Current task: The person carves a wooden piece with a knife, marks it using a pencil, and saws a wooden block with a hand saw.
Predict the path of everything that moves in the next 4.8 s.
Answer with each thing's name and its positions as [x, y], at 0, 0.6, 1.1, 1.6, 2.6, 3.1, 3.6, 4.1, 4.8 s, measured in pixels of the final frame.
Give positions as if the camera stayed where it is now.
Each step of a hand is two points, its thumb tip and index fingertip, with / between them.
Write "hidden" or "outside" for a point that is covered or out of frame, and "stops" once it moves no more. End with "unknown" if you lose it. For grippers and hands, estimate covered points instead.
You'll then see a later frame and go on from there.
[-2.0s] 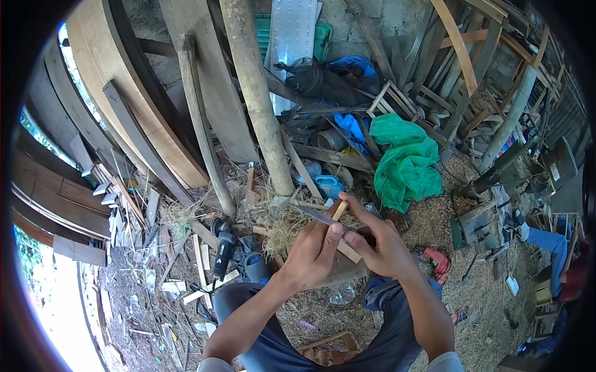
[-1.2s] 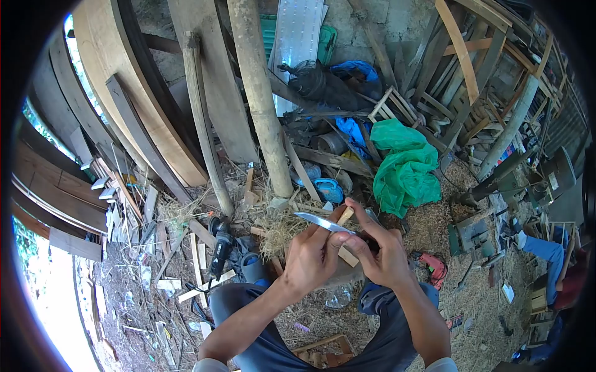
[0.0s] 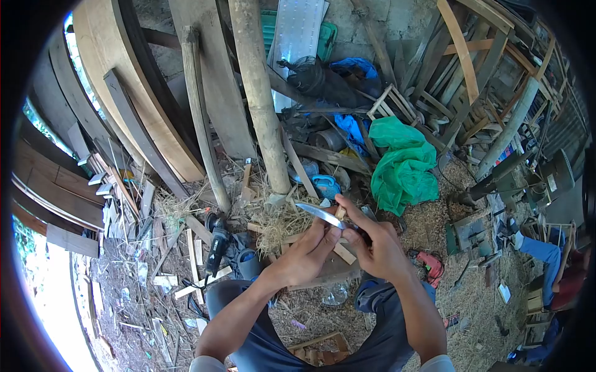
knife with dark handle: [328, 217] [329, 210] [338, 221] [331, 223] [333, 222] [329, 212] [331, 205] [330, 216] [330, 207]
small notched wooden piece: [338, 216] [345, 217] [337, 213] [341, 215] [332, 217] stops
left hand: [334, 228]/[337, 219] [339, 226]/[341, 214] [334, 227]/[334, 200] [337, 238]/[333, 205] [341, 232]/[331, 205] [340, 229]/[333, 204] [341, 227]/[327, 205] [337, 230]/[329, 210] [337, 227]/[338, 218]
right hand: [346, 234]/[345, 196] [350, 228]/[346, 199] [349, 237]/[350, 196] [350, 235]/[348, 195] [348, 233]/[344, 194] [344, 225]/[342, 193] [342, 218]/[341, 189] [341, 228]/[334, 198] [345, 218]/[338, 189]

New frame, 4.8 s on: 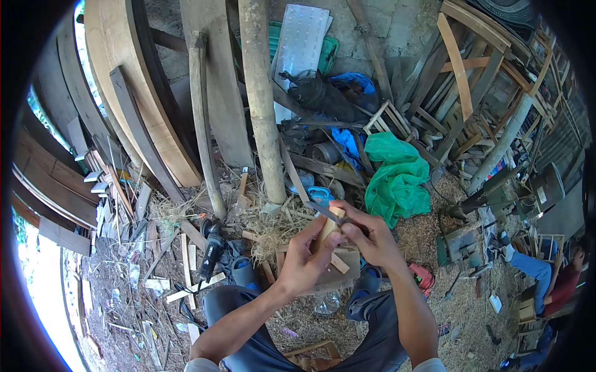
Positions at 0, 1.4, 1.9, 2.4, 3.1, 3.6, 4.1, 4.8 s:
knife with dark handle: [331, 216] [337, 223] [334, 219] [355, 217] [376, 207] [332, 232] [332, 234] [336, 223]
small notched wooden piece: [330, 226] [338, 220] [338, 222] [328, 232] [336, 244] [332, 225] [334, 226] [329, 229]
left hand: [337, 234]/[338, 226] [335, 227]/[343, 234] [335, 232]/[347, 232] [320, 220]/[346, 230] [332, 224]/[346, 256] [341, 243]/[338, 215] [339, 244]/[333, 214] [338, 236]/[334, 228]
right hand: [345, 227]/[339, 199] [348, 234]/[348, 196] [348, 230]/[343, 201] [368, 234]/[343, 208] [355, 226]/[350, 218] [346, 246]/[353, 201] [343, 245]/[347, 204] [345, 239]/[345, 203]

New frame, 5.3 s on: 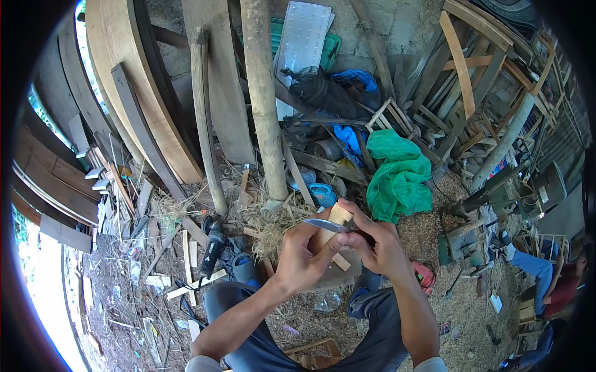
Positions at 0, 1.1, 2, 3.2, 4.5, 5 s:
knife with dark handle: [332, 226] [329, 220] [329, 225] [347, 203] [330, 217] [332, 205]
left hand: [343, 238]/[336, 229] [342, 232]/[334, 214] [331, 232]/[327, 202] [337, 231]/[326, 203] [335, 234]/[333, 220] [336, 232]/[329, 209]
right hand: [346, 240]/[345, 204] [347, 231]/[346, 198] [345, 235]/[346, 195] [351, 223]/[341, 197] [341, 228]/[343, 196] [343, 219]/[342, 192]

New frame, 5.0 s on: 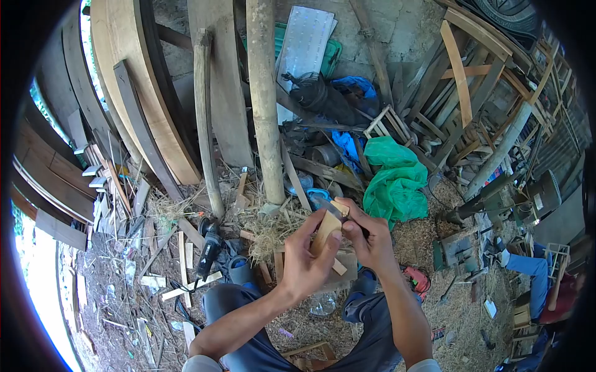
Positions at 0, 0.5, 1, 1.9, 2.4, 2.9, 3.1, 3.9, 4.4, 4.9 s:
knife with dark handle: [333, 210] [333, 225] [334, 227] [342, 203] [331, 222] [332, 217] [334, 214] [334, 219] [350, 227] [333, 207]
small notched wooden piece: [328, 229] [326, 228] [330, 229] [325, 224] [334, 218] [336, 219] [336, 220] [340, 224] [333, 226] [324, 225]
left hand: [337, 236]/[329, 214] [338, 236]/[331, 210] [339, 239]/[338, 219] [332, 228]/[332, 214] [329, 227]/[339, 228] [335, 231]/[335, 212] [334, 231]/[332, 211] [339, 238]/[334, 210] [332, 231]/[330, 215] [326, 231]/[322, 219]
right hand: [344, 224]/[343, 197] [344, 235]/[343, 200] [345, 239]/[347, 200] [350, 225]/[335, 204] [344, 236]/[350, 195] [347, 229]/[345, 202] [348, 228]/[346, 199] [348, 231]/[345, 210] [350, 231]/[341, 209] [344, 234]/[340, 203]

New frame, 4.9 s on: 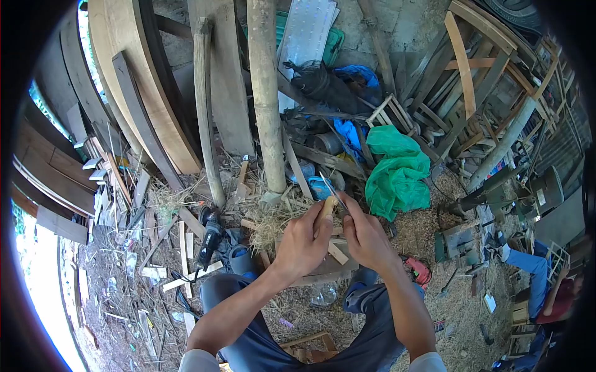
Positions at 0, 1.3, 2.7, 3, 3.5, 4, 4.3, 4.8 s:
knife with dark handle: [335, 193] hidden [367, 187] [372, 190] [359, 191] [369, 203] [386, 197] [362, 207]
small notched wooden piece: [326, 212] [323, 210] [335, 212] [339, 217] [329, 220] [329, 231] [340, 224] [324, 214]
left hand: [329, 218]/[324, 206] [324, 214]/[322, 215] [335, 227]/[328, 197] [339, 229]/[336, 202] [325, 212]/[341, 219] [323, 216]/[350, 224] [330, 215]/[342, 217] [318, 204]/[320, 195]
right hand: [347, 221]/[342, 190] [345, 221]/[339, 188] [345, 210]/[348, 209] [351, 211]/[349, 212] [358, 216]/[351, 191] [362, 226]/[353, 200] [361, 220]/[364, 214] [341, 231]/[344, 229]

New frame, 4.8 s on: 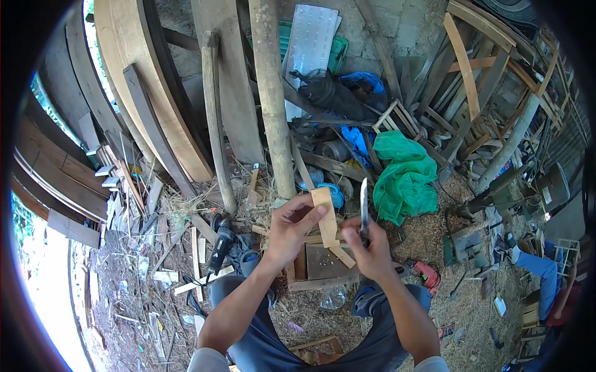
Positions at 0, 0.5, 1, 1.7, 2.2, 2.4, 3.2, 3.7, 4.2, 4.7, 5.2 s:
knife with dark handle: [364, 210] [352, 216] [329, 256] [332, 259] [332, 259] [332, 259] hidden hidden hidden hidden hidden
small notched wooden piece: [326, 217] [313, 213] [317, 260] [388, 258] [383, 267] [390, 261] [368, 250] [347, 240] [361, 253] [369, 252] [370, 252]
hand saw with wooden handle: hidden hidden [381, 245] [381, 245] [381, 246] [382, 241] [378, 249] [404, 241] [418, 241] [423, 245] [425, 249]
left hand: [320, 207]/[322, 199] [312, 198]/[317, 197] [318, 252]/[315, 250] [394, 250]/[391, 251] [387, 261]/[385, 261] [390, 261]/[390, 260] [334, 268]/[338, 252] [340, 259]/[349, 243] [363, 249]/[362, 241] [372, 250]/[373, 245] [368, 257]/[372, 251]
right hand: [342, 232]/[346, 231] [349, 235]/[350, 226] [336, 263]/[337, 252] [403, 259]/[401, 256] [396, 265]/[396, 258] [398, 261]/[399, 259] [372, 292]/[382, 258] [422, 254]/[410, 253] [429, 253]/[427, 255] [438, 252]/[439, 257] [435, 257]/[432, 262]

